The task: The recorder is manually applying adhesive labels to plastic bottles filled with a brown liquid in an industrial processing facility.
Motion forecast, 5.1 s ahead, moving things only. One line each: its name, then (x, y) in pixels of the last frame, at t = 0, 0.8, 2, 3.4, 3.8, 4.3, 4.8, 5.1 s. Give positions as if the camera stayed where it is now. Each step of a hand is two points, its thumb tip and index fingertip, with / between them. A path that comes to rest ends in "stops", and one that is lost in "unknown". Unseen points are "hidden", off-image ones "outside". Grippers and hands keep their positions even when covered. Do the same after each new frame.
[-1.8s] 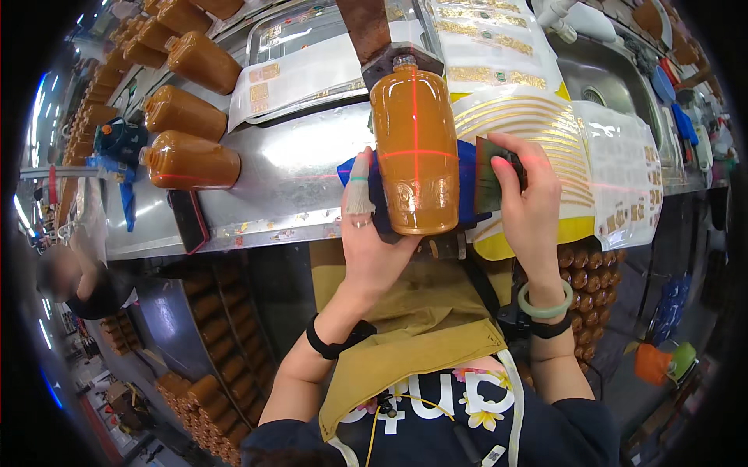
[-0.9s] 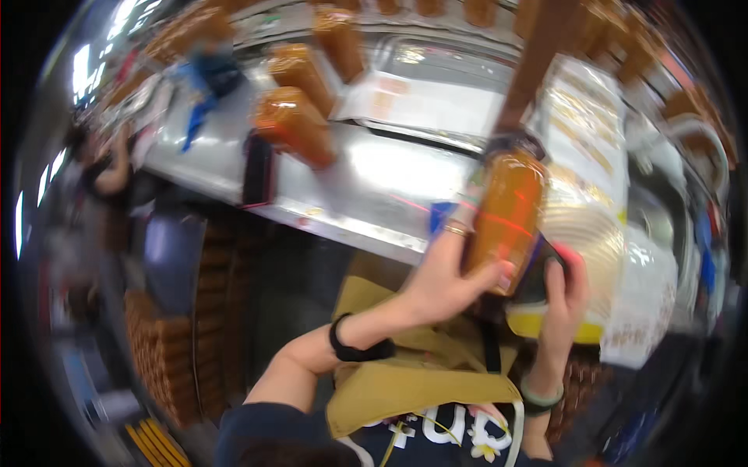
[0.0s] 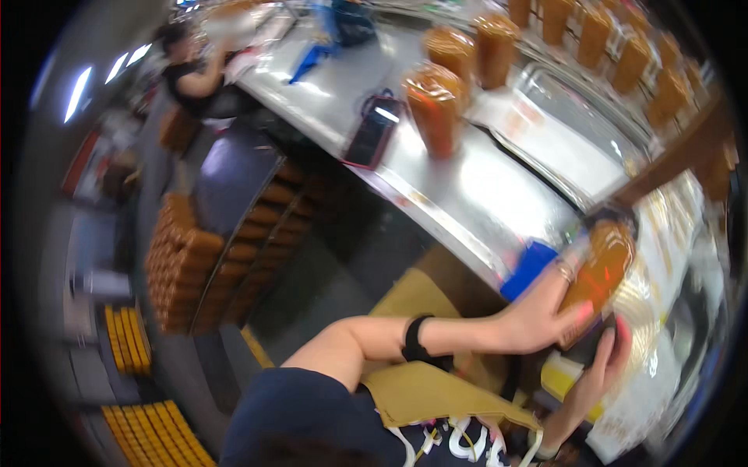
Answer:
brown glossy bottle: (598, 274) (589, 279) (583, 278) (581, 275) (584, 278) (583, 276) (584, 278) (595, 276)
dark green squeegee card: (594, 341) (581, 340) (604, 289) (617, 294) (598, 332) (587, 346) (593, 345) (598, 345)
left hand: (586, 312)/(584, 240) (583, 314)/(585, 250) (543, 330)/(558, 258) (530, 317)/(558, 260) (538, 320)/(558, 318) (539, 322)/(555, 320) (549, 321)/(570, 301) (550, 358)/(580, 325)
right hand: (610, 336)/(613, 319) (589, 334)/(600, 316) (594, 316)/(599, 297) (587, 318)/(600, 307) (603, 332)/(625, 323) (598, 345)/(607, 334) (605, 345)/(612, 331) (608, 352)/(620, 335)

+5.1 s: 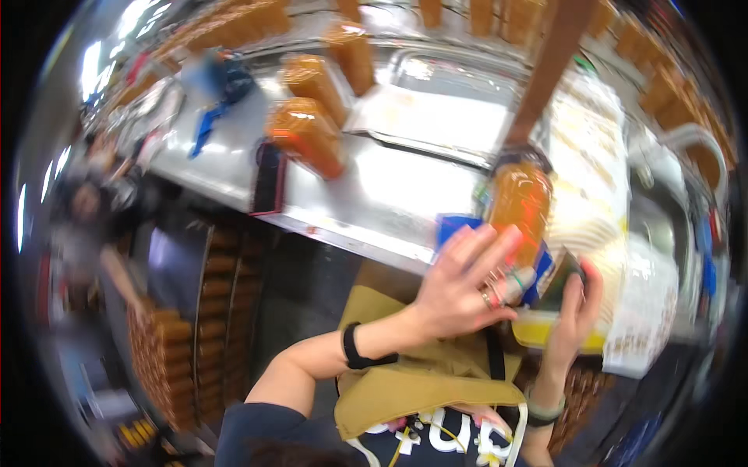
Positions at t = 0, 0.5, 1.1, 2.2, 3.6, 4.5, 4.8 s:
brown glossy bottle: (519, 219) (517, 225) (515, 233) (507, 227) (507, 229) (519, 219) (517, 227)
dark green squeegee card: (560, 280) (587, 246) (537, 237) (473, 292) (574, 276) (569, 264) (537, 273)
left hand: (510, 315)/(523, 272) (502, 280)/(507, 242) (518, 292)/(494, 216) (489, 287)/(476, 222) (488, 298)/(505, 254) (514, 289)/(500, 230) (510, 292)/(499, 234)
right hand: (574, 282)/(579, 261) (604, 248)/(610, 217) (542, 245)/(538, 228) (506, 300)/(493, 296) (571, 281)/(586, 271) (578, 249)/(581, 235) (549, 258)/(549, 240)

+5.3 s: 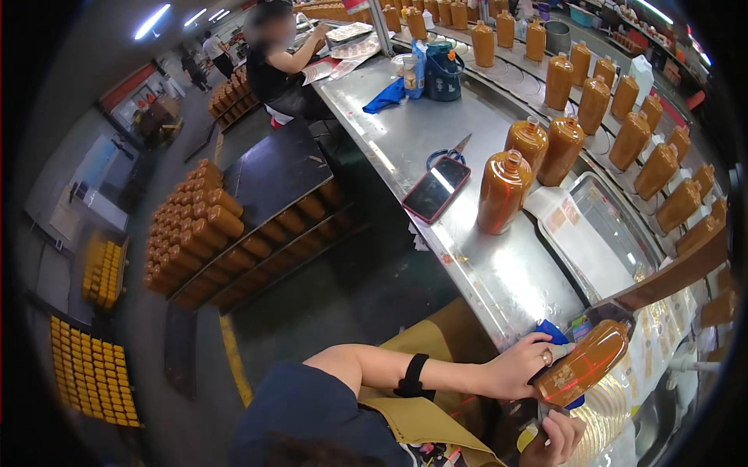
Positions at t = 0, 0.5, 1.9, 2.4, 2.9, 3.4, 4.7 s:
dark green squeegee card: (549, 412) (582, 392) (546, 393) (589, 387) (554, 382) (569, 412) (571, 419)
left hand: (541, 391)/(568, 353) (538, 390)/(564, 353) (533, 388)/(569, 338) (533, 396)/(562, 337) (533, 397)/(568, 339) (527, 388)/(566, 336) (541, 387)/(565, 379)
right hand: (556, 419)/(553, 416) (583, 389)/(584, 383) (558, 407)/(570, 393) (569, 406)/(580, 394) (572, 395)/(588, 380) (573, 409)/(584, 402) (580, 419)/(590, 409)

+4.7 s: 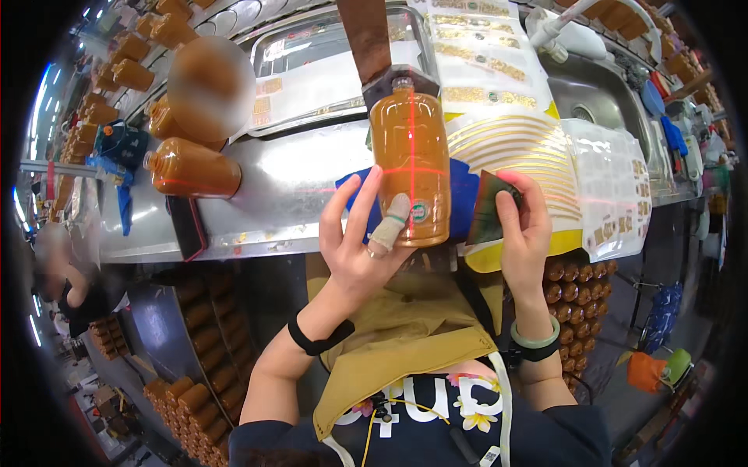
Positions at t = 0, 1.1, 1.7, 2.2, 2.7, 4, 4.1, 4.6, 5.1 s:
dark green squeegee card: (491, 205) hidden hidden hidden (475, 131) (463, 111) (463, 110) (485, 142) (475, 158)
gold and red label: hidden (596, 213) (584, 152) (563, 93) (423, 152) (418, 151) (417, 150) (418, 151) (420, 158)
left hand: (417, 224)/(416, 200) (399, 229)/(373, 167) (405, 234)/(374, 170) (422, 237)/(369, 157) (431, 254)/(374, 143) (424, 185)/(383, 124) (425, 183)/(383, 124) (407, 163)/(375, 119) unknown
right hand: (500, 194)/(497, 175) (601, 206)/(615, 181) (583, 135)/(579, 123) (561, 74)/(564, 69) (431, 134)/(433, 119) (410, 117)/(417, 107) (410, 115)/(416, 105) (446, 110)/(443, 93) (428, 152)/(442, 114)

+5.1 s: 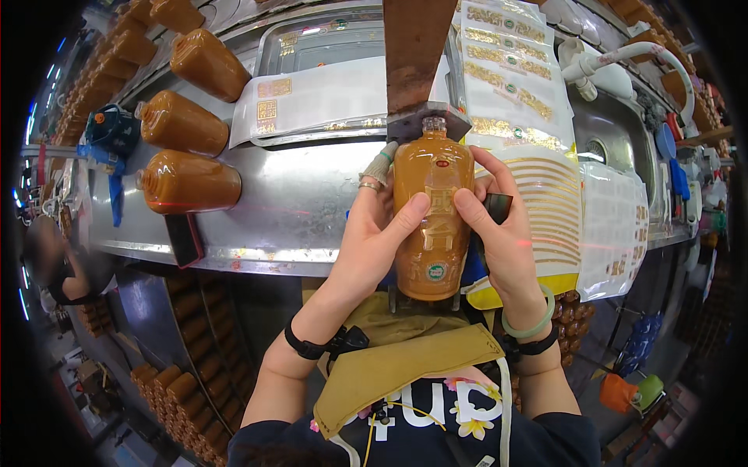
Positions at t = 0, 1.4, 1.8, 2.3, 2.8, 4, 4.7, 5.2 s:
dark green squeegee card: (496, 210) (498, 159) (499, 132) (435, 161) (495, 200) (497, 200) (457, 210) (482, 194)
right hand: (450, 199)/(468, 153) (454, 155)/(453, 143) (486, 122)/(486, 97) (465, 127)/(437, 110) (452, 204)/(467, 154) (487, 194)/(487, 141) (468, 261)/(455, 239) (486, 189)/(499, 165)

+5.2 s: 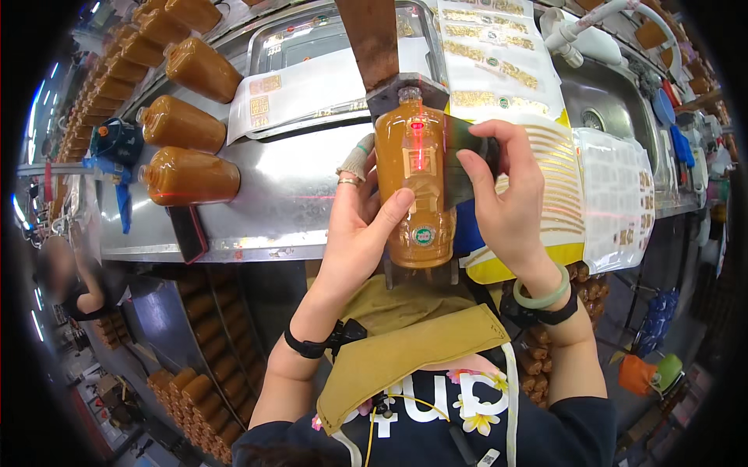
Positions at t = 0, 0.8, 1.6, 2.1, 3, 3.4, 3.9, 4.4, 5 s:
dark green squeegee card: (465, 159) (482, 152) (490, 155) hidden hidden (472, 141) (485, 155) (479, 167) (480, 169)
left hand: (409, 192)/(379, 137) (434, 226)/(432, 161) (424, 208)/(406, 138) (396, 209)/(385, 138) (307, 229)/(352, 144) (419, 277)/(391, 170) (442, 270)/(409, 183) (447, 271)/(437, 169) (444, 246)/(427, 162)
right hand: (469, 153)/(478, 128) (485, 152)/(492, 129) (498, 148)/(500, 123) (480, 135)/(460, 114) (424, 186)/(388, 181) (466, 135)/(476, 99) (481, 154)/(499, 131) (478, 167)/(491, 141) (480, 165)/(488, 140)

